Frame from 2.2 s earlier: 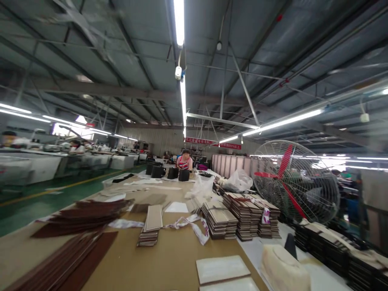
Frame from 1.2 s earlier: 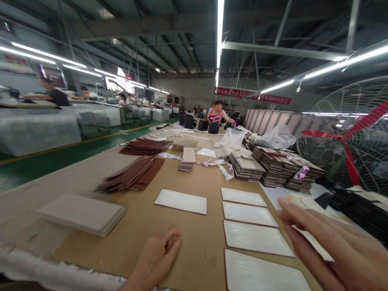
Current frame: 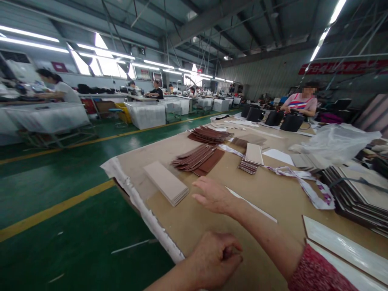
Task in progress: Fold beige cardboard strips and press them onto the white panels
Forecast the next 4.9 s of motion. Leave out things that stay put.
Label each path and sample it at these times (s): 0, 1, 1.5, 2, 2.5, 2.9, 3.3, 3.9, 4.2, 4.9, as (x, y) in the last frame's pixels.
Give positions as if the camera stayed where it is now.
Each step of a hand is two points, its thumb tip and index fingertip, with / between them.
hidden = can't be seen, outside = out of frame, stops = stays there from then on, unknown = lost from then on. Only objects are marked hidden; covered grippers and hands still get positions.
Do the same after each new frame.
beige cardboard strip: (165, 179) (160, 177) (165, 173) (164, 175) (198, 152) (365, 183) outside (305, 260) (296, 269) (298, 245)
white panel with brown edge: (252, 205) (252, 205) (252, 205) (252, 205) (252, 205) (252, 216) (252, 217) (259, 262) (259, 262) (244, 247)
left hand: (237, 260)/(241, 257) (238, 257)/(244, 239) (236, 261)/(243, 259) (235, 260)/(239, 262) (233, 247)/(235, 243) (247, 225)/(251, 206) (250, 228)/(256, 206) (268, 232)/(260, 203) (267, 236)/(259, 209) (235, 257)/(245, 223)
right hand: (194, 196)/(193, 187) (172, 195)/(176, 186) (175, 183)/(181, 175) (172, 189)/(178, 178) (221, 167)/(221, 164) outside/(383, 220) outside outside/(352, 290) outside outside/(344, 273)

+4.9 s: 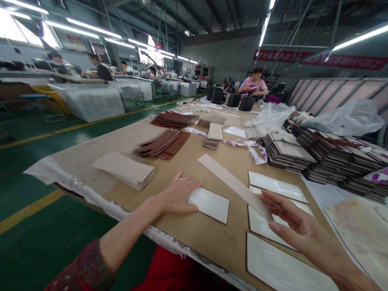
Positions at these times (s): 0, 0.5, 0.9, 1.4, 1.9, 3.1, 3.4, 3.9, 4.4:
beige cardboard strip: (235, 185) (210, 199) (196, 202) (195, 203) (194, 204) stops
white panel with brown edge: (205, 202) (193, 211) (191, 215) (191, 216) (192, 217) (191, 218) stops
left hand: (198, 210)/(205, 185) (165, 206)/(167, 179) (169, 207)/(169, 180) (166, 201)/(169, 180) (166, 201)/(173, 187) (168, 204)/(172, 193) (168, 204)/(172, 193) (167, 204)/(172, 194) (185, 232)/(187, 199)
right hand: (267, 220)/(261, 194) (241, 219)/(235, 195) (227, 217)/(220, 195) (225, 219)/(217, 198) (224, 221)/(217, 200) (221, 230)/(216, 208) (221, 231)/(216, 210) (220, 229)/(215, 212) (202, 246)/(200, 212)

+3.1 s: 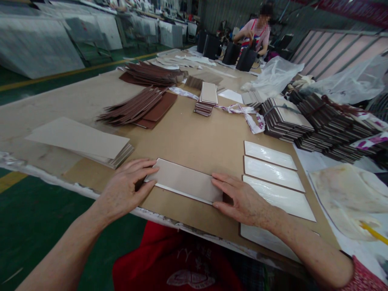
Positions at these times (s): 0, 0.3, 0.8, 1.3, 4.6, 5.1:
beige cardboard strip: (184, 179) (184, 180) (184, 181) (183, 180) (210, 84) (210, 91)
left hand: (155, 182)/(159, 169) (154, 181)/(159, 169) (153, 181)/(159, 170) (177, 209)/(178, 175) unknown
right hand: (217, 203)/(212, 181) (217, 204)/(212, 184) (216, 203)/(210, 185) (197, 221)/(194, 187) (199, 94)/(215, 88) (228, 97)/(234, 91)

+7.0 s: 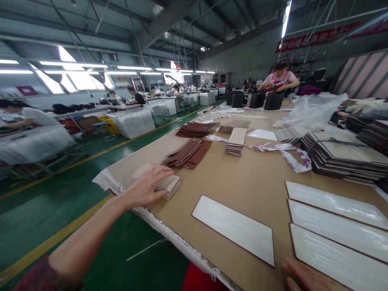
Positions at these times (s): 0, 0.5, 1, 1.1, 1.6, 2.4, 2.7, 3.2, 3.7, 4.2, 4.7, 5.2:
beige cardboard strip: (156, 176) (157, 180) (174, 188) (192, 211) (208, 230) (255, 216) (241, 230) (240, 231) (238, 232) (227, 231) (222, 229) (222, 232)
white panel with brown edge: (234, 227) (234, 227) (234, 226) (238, 224) (242, 222) (229, 230) (225, 240) stops
left hand: (165, 191)/(174, 176) (152, 189)/(169, 176) (182, 205)/(197, 188) (201, 230)/(219, 213) (224, 255)/(247, 233) (204, 228)/(209, 196) (198, 228)/(202, 194) (198, 223)/(202, 195) (198, 222)/(205, 202) (199, 223)/(204, 205) stops

